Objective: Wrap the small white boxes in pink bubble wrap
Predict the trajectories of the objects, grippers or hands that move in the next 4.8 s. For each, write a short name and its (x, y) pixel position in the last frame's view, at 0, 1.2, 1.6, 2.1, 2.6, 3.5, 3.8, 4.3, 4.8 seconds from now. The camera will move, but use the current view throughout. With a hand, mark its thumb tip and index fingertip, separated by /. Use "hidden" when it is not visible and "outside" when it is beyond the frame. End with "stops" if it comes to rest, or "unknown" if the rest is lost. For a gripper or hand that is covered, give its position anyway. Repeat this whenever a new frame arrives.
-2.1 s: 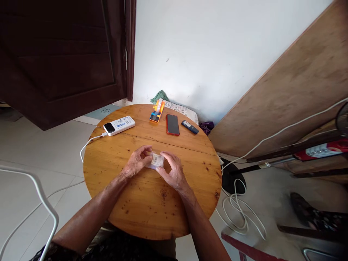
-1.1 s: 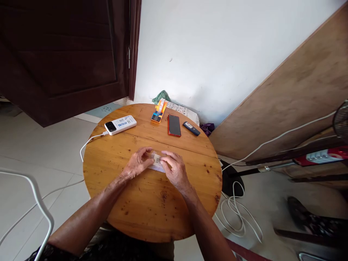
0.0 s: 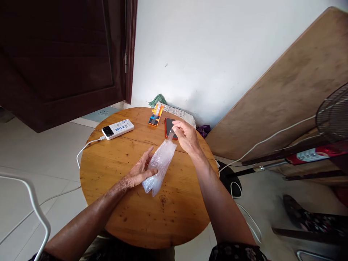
pink bubble wrap sheet: (160, 166) (160, 159) (160, 155) (161, 156) (157, 164) (156, 168) (155, 168) (157, 167) (159, 169)
small white box: hidden (159, 167) (159, 167) (159, 167) (159, 167) (159, 167) (160, 166) (194, 163) (194, 164)
left hand: (158, 169)/(153, 147) (144, 158)/(146, 155) (141, 154)/(140, 148) (149, 163)/(153, 146) (154, 217)/(170, 217) (164, 195)/(169, 188) (166, 196)/(170, 184) (167, 195)/(169, 187) (157, 185)/(161, 172)
right hand: (174, 127)/(170, 128) (176, 161)/(172, 160) (180, 160)/(177, 157) (179, 161)/(177, 156) (178, 161)/(177, 156) (178, 162)/(176, 159) (160, 170)/(159, 160) (197, 167)/(197, 158) (167, 165)/(163, 157)

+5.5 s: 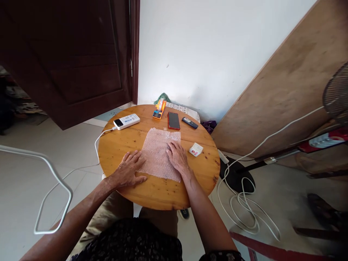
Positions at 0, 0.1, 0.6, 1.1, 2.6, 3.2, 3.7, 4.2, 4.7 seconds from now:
left hand: (145, 177)/(146, 160) (145, 178)/(144, 160) (145, 176)/(144, 160) (144, 176)/(144, 159) (164, 165)/(162, 150) (163, 166)/(162, 150) (163, 166)/(162, 150) (162, 160)/(161, 149) (161, 161)/(162, 150)
right hand: (168, 150)/(166, 144) (168, 150)/(166, 144) (168, 149)/(166, 144) (168, 149)/(166, 144) (167, 149)/(166, 144) (166, 149)/(165, 144) (166, 149)/(166, 145) (170, 149)/(167, 146) (194, 153)/(196, 144)

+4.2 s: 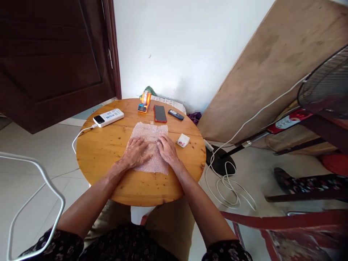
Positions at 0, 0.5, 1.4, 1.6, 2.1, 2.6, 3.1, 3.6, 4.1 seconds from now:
small white box: (183, 141) (183, 140) (152, 143) stops
left hand: (151, 153)/(149, 142) (150, 154)/(150, 144) (137, 145)/(143, 140) (137, 148)/(142, 141) (138, 147)/(142, 140) (138, 147)/(143, 140) (138, 146)/(143, 140) (145, 172)/(149, 153) (140, 161)/(145, 162)
right hand: (158, 142)/(155, 139) (182, 143)/(184, 134) (154, 150)/(153, 136) (154, 148)/(152, 138) (152, 147)/(153, 136) (153, 149)/(149, 139) (156, 168)/(151, 162) (161, 159)/(157, 163) (154, 148)/(148, 140)

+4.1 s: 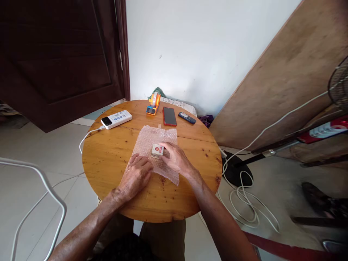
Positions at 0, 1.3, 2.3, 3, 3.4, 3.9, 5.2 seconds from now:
pink bubble wrap sheet: (156, 154) (158, 144) (158, 147) (156, 148) (154, 146) (158, 147) (161, 150)
small white box: (158, 151) (160, 153) (159, 157) (159, 160) stops
left hand: (146, 169)/(152, 171) (155, 151)/(154, 152) (156, 155)/(153, 158) (154, 154)/(153, 150) (154, 153)/(154, 150) (154, 153)/(155, 151) (154, 153)/(155, 155)
right hand: (161, 155)/(156, 146) (166, 153)/(163, 153) (165, 153)/(167, 158) (170, 151)/(168, 150) (160, 159)/(158, 155) (165, 155)/(163, 147) (165, 155)/(167, 158)

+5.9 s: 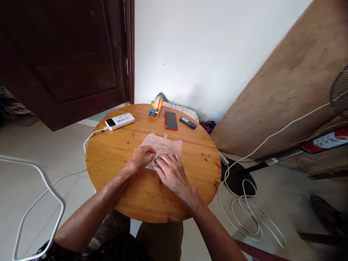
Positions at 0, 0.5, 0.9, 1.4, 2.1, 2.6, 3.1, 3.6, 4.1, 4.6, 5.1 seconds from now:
pink bubble wrap sheet: (162, 151) (160, 150) (158, 150) (160, 147) (164, 154) (166, 157) (165, 156) (161, 153) (161, 151) (161, 150) (160, 154)
left hand: (152, 155)/(155, 156) (140, 153)/(141, 147) (137, 157)/(134, 157) (155, 156)/(154, 160) (150, 168)/(158, 166) (152, 170)/(159, 166) (155, 163)/(159, 163) (156, 162)/(158, 166) (155, 163)/(159, 162) (157, 158)/(154, 160) (154, 160)/(155, 161)
right hand: (156, 165)/(154, 163) (155, 164)/(150, 160) (154, 164)/(151, 161) (155, 164)/(152, 152) (166, 170)/(167, 157) (175, 166)/(176, 162) (172, 165)/(174, 155) (163, 157)/(165, 149) (163, 160)/(160, 150) (160, 165)/(158, 148) (168, 151)/(155, 142)

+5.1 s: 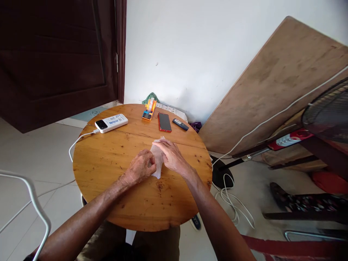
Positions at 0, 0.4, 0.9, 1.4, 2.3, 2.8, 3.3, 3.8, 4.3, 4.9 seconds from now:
pink bubble wrap sheet: (157, 157) (158, 160) (160, 157) (159, 157) (157, 156) (155, 167) (152, 171) (154, 162) stops
left hand: (151, 164)/(153, 165) (152, 165)/(154, 166) (154, 166)/(160, 163) (153, 166)/(159, 163) (151, 164)/(152, 157) (152, 165)/(154, 159) (145, 173)/(155, 160) (153, 160)/(153, 162) (155, 161)/(152, 146) (153, 161)/(150, 145)
right hand: (165, 155)/(152, 145) (161, 147)/(152, 146) (170, 146)/(168, 142) (161, 147)/(162, 142) (159, 145)/(161, 146) (161, 171)/(156, 172) (159, 176)/(150, 171) (156, 158)/(156, 160) (152, 163)/(153, 153) (153, 161)/(152, 155)

